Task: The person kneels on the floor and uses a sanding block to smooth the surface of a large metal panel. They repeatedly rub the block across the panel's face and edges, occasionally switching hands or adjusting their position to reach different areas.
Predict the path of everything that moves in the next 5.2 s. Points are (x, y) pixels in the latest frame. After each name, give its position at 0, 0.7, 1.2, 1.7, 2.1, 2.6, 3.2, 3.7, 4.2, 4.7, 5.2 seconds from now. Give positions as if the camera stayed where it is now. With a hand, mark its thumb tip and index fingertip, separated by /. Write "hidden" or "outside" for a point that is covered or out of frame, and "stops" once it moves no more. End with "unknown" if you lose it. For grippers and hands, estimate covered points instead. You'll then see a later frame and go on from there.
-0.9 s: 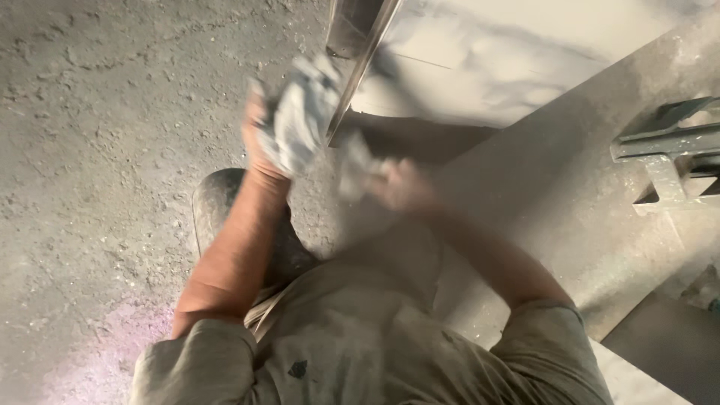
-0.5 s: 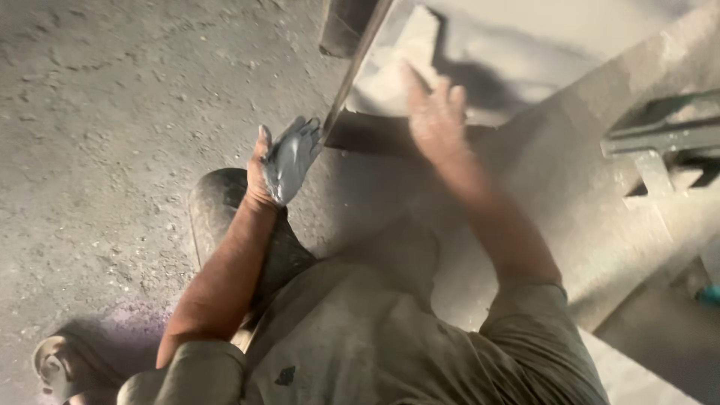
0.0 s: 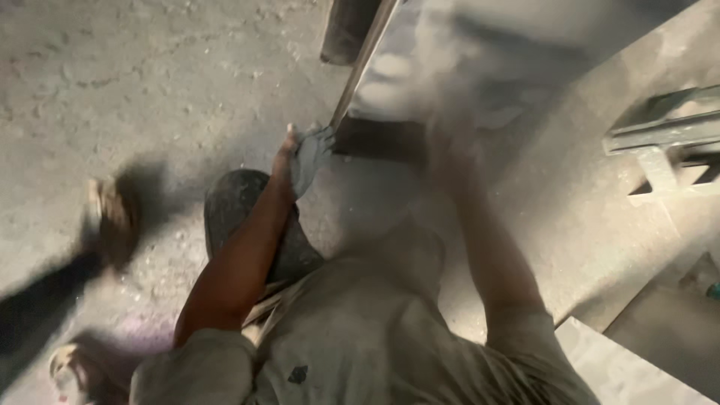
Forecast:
wide T-shaped putty scraper: (436, 68) (389, 186) (392, 192) (236, 155) (119, 229) (146, 174) (114, 170) (129, 159) (386, 154) outside outside
large putty-coated metal panel: (495, 56) (495, 56) (495, 56) (495, 56) (553, 21) (488, 88) (440, 138) (435, 74) outside stops
left hand: (289, 121)/(327, 121) (337, 170)/(336, 179) (393, 161)/(390, 157) (254, 210)/(251, 197) (169, 254)/(171, 248) (186, 213)/(182, 201) (142, 209)/(144, 213) (171, 198)/(169, 200) (386, 161)/(375, 156) (365, 196)/(369, 185) (382, 195)/(378, 192)
right hand: (429, 129)/(439, 101) (398, 197)/(398, 183) (409, 207)/(405, 190) (336, 149)/(315, 137) (359, 85)/(349, 67) unknown

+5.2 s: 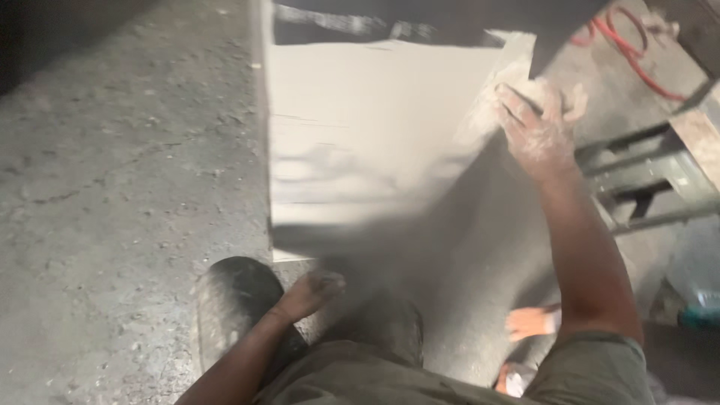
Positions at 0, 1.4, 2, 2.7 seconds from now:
wide T-shaped putty scraper: (503, 90) (309, 123) (544, 128) (308, 8)
left hand: (342, 287)/(339, 281) (238, 247)/(285, 234) (280, 238)/(315, 234) (271, 230)/(302, 228)
right hand: (505, 121)/(495, 106) (334, 158)/(314, 133) (538, 168)/(535, 141) (342, 72)/(316, 37)

